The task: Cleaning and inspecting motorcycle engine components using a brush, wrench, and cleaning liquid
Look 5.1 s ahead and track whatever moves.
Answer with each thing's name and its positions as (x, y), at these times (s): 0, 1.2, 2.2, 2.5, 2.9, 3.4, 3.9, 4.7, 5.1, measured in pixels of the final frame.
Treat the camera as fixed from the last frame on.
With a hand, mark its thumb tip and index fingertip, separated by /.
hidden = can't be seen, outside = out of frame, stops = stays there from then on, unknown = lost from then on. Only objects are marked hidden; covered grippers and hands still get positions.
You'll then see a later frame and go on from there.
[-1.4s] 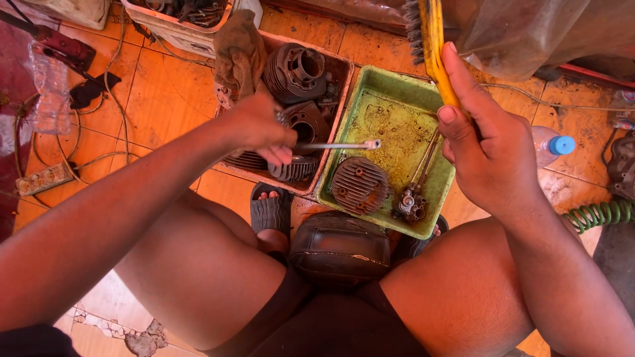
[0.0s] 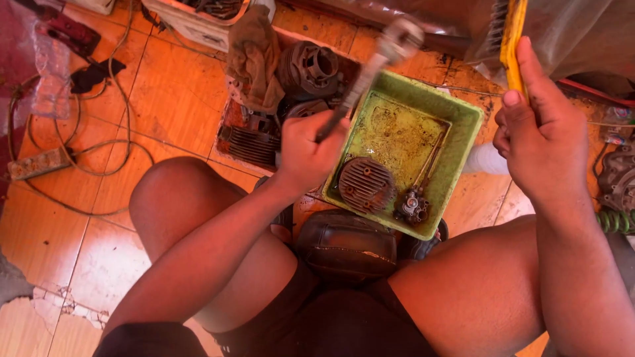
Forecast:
yellow-handled scrub brush: (510, 45) (494, 54) (510, 54) (505, 55) (490, 53) (488, 51) (505, 57) (382, 85) (392, 87)
curved metal motorcycle pedal lever: (361, 84) (336, 138) (343, 126) (319, 118) (317, 65) (314, 76) (338, 71) (342, 131) (337, 130)
left hand: (345, 124)/(336, 149) (315, 139)/(313, 141) (343, 132)/(348, 137) (315, 108)/(324, 112) (333, 90)/(333, 92) (343, 114)/(348, 118) (341, 100)/(342, 124) (354, 178)/(345, 172) (344, 188)/(330, 182)
right hand: (508, 91)/(525, 42) (494, 100)/(508, 50) (503, 96)/(523, 45) (499, 96)/(518, 44) (486, 99)/(502, 48) (483, 99)/(501, 48) (493, 97)/(502, 52) (410, 128)/(405, 92) (416, 129)/(403, 98)

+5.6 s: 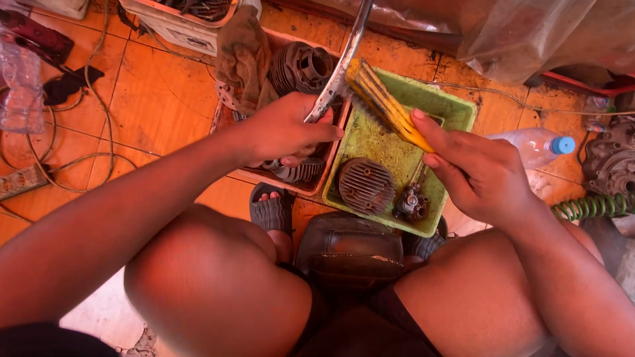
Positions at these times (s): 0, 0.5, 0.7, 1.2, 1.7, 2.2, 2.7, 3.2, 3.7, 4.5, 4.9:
yellow-handled scrub brush: (389, 109) (433, 59) (420, 71) (413, 94) (431, 87) (434, 94) (336, 163) (330, 147) (340, 171) (332, 149) (336, 153)
curved metal motorcycle pedal lever: (334, 84) (383, 80) (340, 54) (243, 91) (296, 206) (288, 156) (295, 153) (302, 159) (312, 169) (303, 164) (307, 166)
left hand: (341, 134)/(312, 131) (404, 106)/(390, 121) (359, 68)/(356, 87) (259, 109)/(242, 132) (279, 217)/(270, 207) (296, 180)/(273, 207) (301, 184)/(275, 208) (307, 183)/(282, 201) (315, 190)/(294, 204) (307, 185)/(285, 200) (312, 185)/(291, 204)
right hand: (429, 156)/(421, 118) (457, 124)/(461, 79) (450, 133)/(452, 87) (451, 162)/(453, 115) (455, 157)/(464, 109) (457, 158)/(464, 111) (380, 174)/(349, 155) (371, 159)/(348, 142) (378, 180)/(350, 164) (368, 163)/(344, 149) (381, 165)/(350, 145)

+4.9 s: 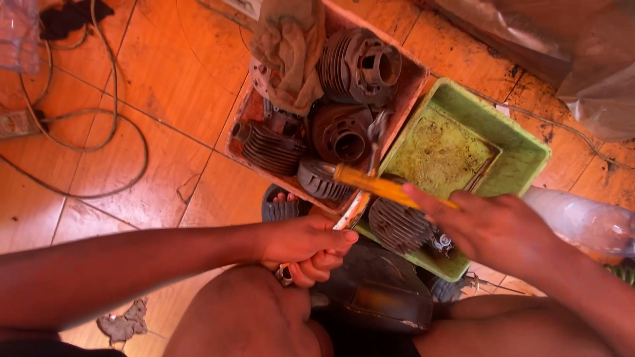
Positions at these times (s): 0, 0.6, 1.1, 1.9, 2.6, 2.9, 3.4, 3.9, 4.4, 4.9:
yellow-handled scrub brush: (389, 190) (398, 155) (508, 171) (443, 268) (598, 176) (633, 152) outside (608, 200) (566, 180) (579, 171)
curved metal motorcycle pedal lever: (354, 206) (347, 178) (443, 237) (417, 237) (437, 174) (465, 179) (496, 181) (535, 200) (513, 200) (525, 205)
left hand: (356, 234)/(326, 250) (353, 213)/(302, 231) (432, 279)/(392, 320) (404, 280)/(391, 301) (415, 209)/(395, 198) (447, 221)/(417, 222) (474, 193)/(447, 240) (498, 211)/(473, 265) (488, 205)/(469, 257) (499, 207)/(479, 260)
right hand: (443, 219)/(412, 189) (458, 192)/(431, 165) (538, 243)/(559, 210) (491, 307)/(470, 277) (601, 239)/outside (628, 221)/outside outside (593, 260)/(586, 199) (561, 225)/(539, 183) (580, 203)/(554, 170)

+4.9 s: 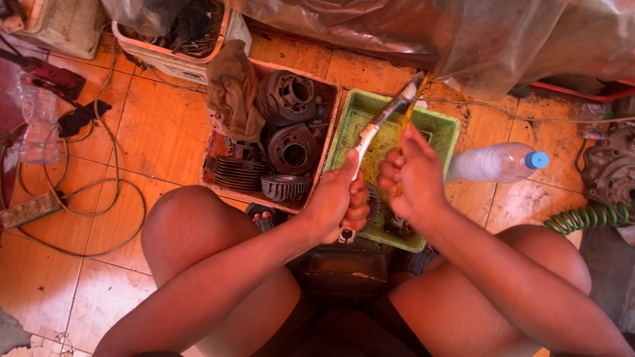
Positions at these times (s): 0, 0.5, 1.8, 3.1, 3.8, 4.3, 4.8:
yellow-handled scrub brush: (409, 117) (394, 112) (423, 125) (397, 134) (411, 130) (399, 103) (400, 115)
curved metal motorcycle pedal lever: (363, 142) (356, 129) (373, 141) (356, 137) (356, 145) (351, 166) (344, 168)
left hand: (351, 149)/(350, 188) (344, 135)/(348, 175) (361, 150)/(359, 188) (346, 141)/(346, 179) (344, 151)/(342, 192) (344, 178)/(332, 180) (330, 189)/(314, 186)
right hand: (411, 136)/(403, 123) (403, 133)/(394, 119) (438, 143)/(425, 124) (406, 149)/(392, 140) (421, 144)/(408, 133) (423, 164)/(418, 122) (420, 169)/(414, 133)

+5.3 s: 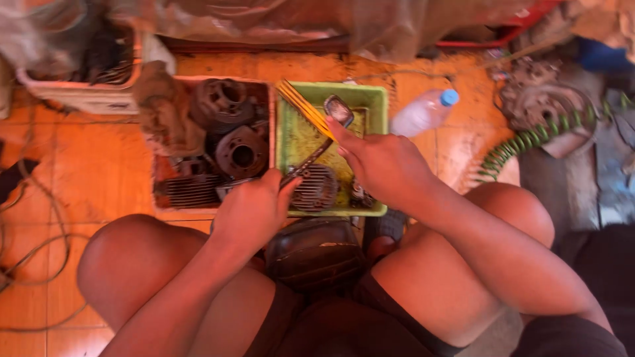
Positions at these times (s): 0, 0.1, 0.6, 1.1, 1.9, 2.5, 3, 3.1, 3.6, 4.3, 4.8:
yellow-handled scrub brush: (313, 115) (325, 107) (363, 108) (334, 116) (270, 115) (272, 123) (265, 100) (271, 116) (290, 108) (396, 156) (421, 148)
curved metal motorcycle pedal lever: (300, 170) (308, 171) (320, 176) (300, 173) (226, 168) (226, 164) (232, 158) (237, 160) (251, 157) (308, 203) (314, 190)
left hand: (294, 186)/(275, 187) (302, 186)/(283, 188) (304, 201)/(280, 207) (295, 193)/(269, 201) (231, 186)/(225, 194) (227, 184)/(234, 172) (234, 180)/(235, 183) (235, 181)/(230, 194) (247, 179)/(245, 190) (297, 233)/(280, 252) (298, 230)/(289, 242)
right hand: (346, 150)/(327, 124) (354, 147)/(339, 117) (377, 159)/(381, 122) (368, 173)/(358, 132) (314, 144)/(287, 117) (319, 154)/(296, 131) (313, 133)/(287, 107) (319, 145)/(292, 120) (329, 137)/(305, 115) (448, 207)/(428, 171) (488, 214)/(460, 185)

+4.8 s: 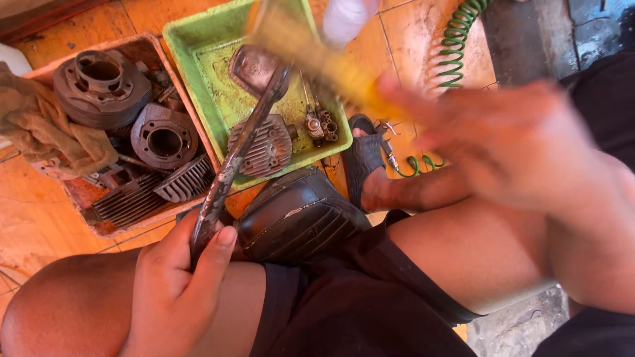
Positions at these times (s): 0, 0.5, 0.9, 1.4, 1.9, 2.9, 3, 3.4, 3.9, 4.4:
yellow-handled scrub brush: (332, 69) (210, 172) (129, 72) (132, 168) outside (188, 46) (181, 23) (194, 30) outside (170, 17)
curved metal motorcycle pedal lever: (228, 174) (175, 185) (117, 164) (81, 157) (76, 153) (167, 100) (181, 98) (119, 93) (201, 98) (147, 120)
left hand: (226, 233)/(224, 246) (151, 209)/(192, 248) (99, 189)/(152, 233) (56, 195)/(130, 218) (48, 179)/(120, 207) (161, 126)/(198, 165) (168, 125)/(207, 166) (118, 124)/(164, 163) (188, 118)/(210, 160) (163, 143)/(133, 175)
right hand: (442, 127)/(396, 104) (297, 194)/(258, 174) (251, 96)/(184, 77) (214, 166)/(158, 157) (178, 9)/outside (203, 41)/(184, 44) (205, 34)/(188, 30) (215, 27)/(192, 30) outside (258, 63)/(209, 23)

